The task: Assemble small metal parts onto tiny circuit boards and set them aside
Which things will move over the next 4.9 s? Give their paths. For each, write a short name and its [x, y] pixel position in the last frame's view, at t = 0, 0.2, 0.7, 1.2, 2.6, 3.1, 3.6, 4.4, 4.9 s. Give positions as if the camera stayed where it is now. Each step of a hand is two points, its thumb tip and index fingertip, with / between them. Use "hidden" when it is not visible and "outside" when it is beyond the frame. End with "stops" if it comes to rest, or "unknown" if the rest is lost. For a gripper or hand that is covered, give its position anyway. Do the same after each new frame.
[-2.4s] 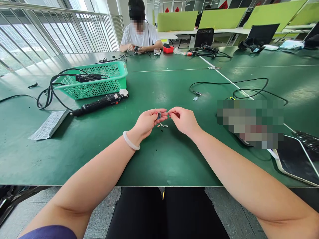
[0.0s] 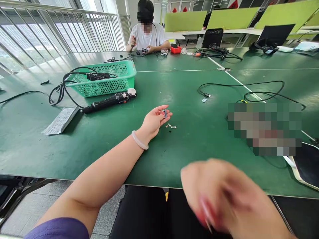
tiny circuit board: [165, 114] [168, 114] [174, 118] [173, 117] [173, 118] [173, 117] [172, 116] [164, 115] [171, 119]
left hand: [165, 113]/[168, 107] [168, 114]/[172, 108] [172, 119]/[178, 112] [176, 124]/[178, 111] [175, 123]/[178, 112] [175, 123]/[178, 111] [177, 120]/[179, 110] [165, 117]/[169, 111] [174, 119]/[177, 117]
right hand: [198, 170]/[189, 174] [179, 109]/[181, 110] [176, 114]/[176, 113] [177, 115]/[174, 115] [178, 115]/[176, 119] [177, 115]/[177, 120] [177, 114]/[176, 119] [172, 120]/[169, 123] [174, 116]/[172, 118]

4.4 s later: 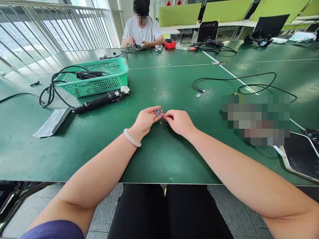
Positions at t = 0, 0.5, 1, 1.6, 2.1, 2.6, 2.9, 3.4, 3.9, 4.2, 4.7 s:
tiny circuit board: [158, 113] [165, 116] [164, 115] [155, 111] [161, 115] [162, 114] [162, 114] [163, 117] [164, 120] [164, 120] [163, 116]
left hand: [158, 114]/[162, 108] [167, 116]/[170, 114] [165, 116]/[168, 113] [154, 113]/[157, 107] [160, 116]/[165, 111] [165, 117]/[169, 112] [166, 118]/[170, 113] [166, 122]/[172, 116] [167, 125]/[172, 119] [168, 124]/[172, 120] [168, 121]/[171, 112]
right hand: [166, 117]/[163, 120] [168, 113]/[165, 115] [168, 111]/[163, 113] [161, 122]/[161, 125] [168, 114]/[167, 118] [168, 114]/[167, 118] [166, 114]/[166, 118] [169, 116]/[164, 119] [168, 117]/[166, 121] [168, 117]/[166, 121] [169, 115]/[168, 118]

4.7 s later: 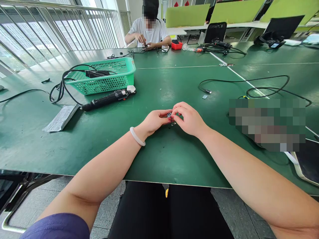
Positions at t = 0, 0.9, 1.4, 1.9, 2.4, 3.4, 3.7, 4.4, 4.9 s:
small silver metal bracket: [173, 124] [173, 124] [173, 124] [173, 124] [173, 124] [173, 124] [173, 124] [173, 124] [179, 121]
left hand: [174, 121]/[178, 112] [173, 121]/[173, 110] [173, 121]/[175, 110] [169, 115]/[173, 112] [164, 112]/[164, 110] [175, 119]/[171, 115] [174, 119]/[172, 114] [168, 116]/[169, 111] [167, 116]/[169, 111]
right hand: [175, 115]/[173, 118] [174, 116]/[177, 120] [175, 112]/[177, 116] [171, 116]/[172, 114] [169, 129]/[170, 130] [176, 115]/[177, 120] [175, 115]/[177, 116] [175, 123]/[174, 122] [182, 118]/[180, 123]

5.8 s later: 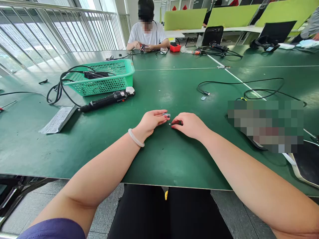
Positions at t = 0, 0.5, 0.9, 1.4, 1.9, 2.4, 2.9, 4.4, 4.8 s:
small silver metal bracket: [170, 123] [177, 118] [171, 119] [172, 119] [172, 118] hidden hidden hidden hidden
left hand: [167, 117]/[168, 112] [169, 120]/[169, 114] [173, 124]/[173, 116] [174, 124]/[174, 117] [174, 124]/[174, 117] [173, 123]/[171, 115] [170, 121]/[169, 114] stops
right hand: [173, 125]/[173, 125] [181, 117]/[179, 120] [175, 117]/[173, 121] [176, 117]/[174, 121] [176, 117]/[174, 121] [175, 119]/[172, 114] [173, 119]/[170, 118] stops

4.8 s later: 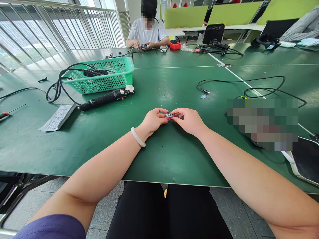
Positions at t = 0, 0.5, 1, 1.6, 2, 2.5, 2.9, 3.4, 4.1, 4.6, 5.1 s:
tiny circuit board: [169, 116] [169, 115] [169, 115] [169, 116] [156, 113] [116, 122] [112, 126] [114, 127] [113, 127] [110, 123] [135, 116]
left hand: [169, 120]/[169, 113] [169, 120]/[169, 113] [172, 118]/[170, 113] [169, 113]/[171, 113] [157, 112]/[158, 109] [114, 124]/[120, 122] [111, 128]/[116, 125] [111, 128]/[117, 125] [114, 128]/[118, 127] [113, 124]/[115, 121] [145, 115]/[146, 115]

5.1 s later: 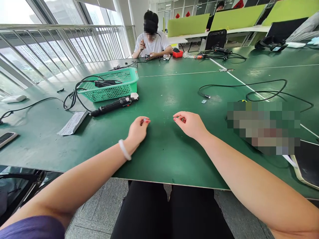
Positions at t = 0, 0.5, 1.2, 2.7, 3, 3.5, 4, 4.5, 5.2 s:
tiny circuit board: [139, 121] [161, 115] [169, 121] [170, 119] stops
left hand: [148, 120]/[149, 120] [160, 111]/[163, 109] [168, 120]/[172, 117] [172, 122]/[175, 116] stops
right hand: [175, 119]/[173, 119] [179, 124]/[174, 123] [177, 119]/[175, 120] stops

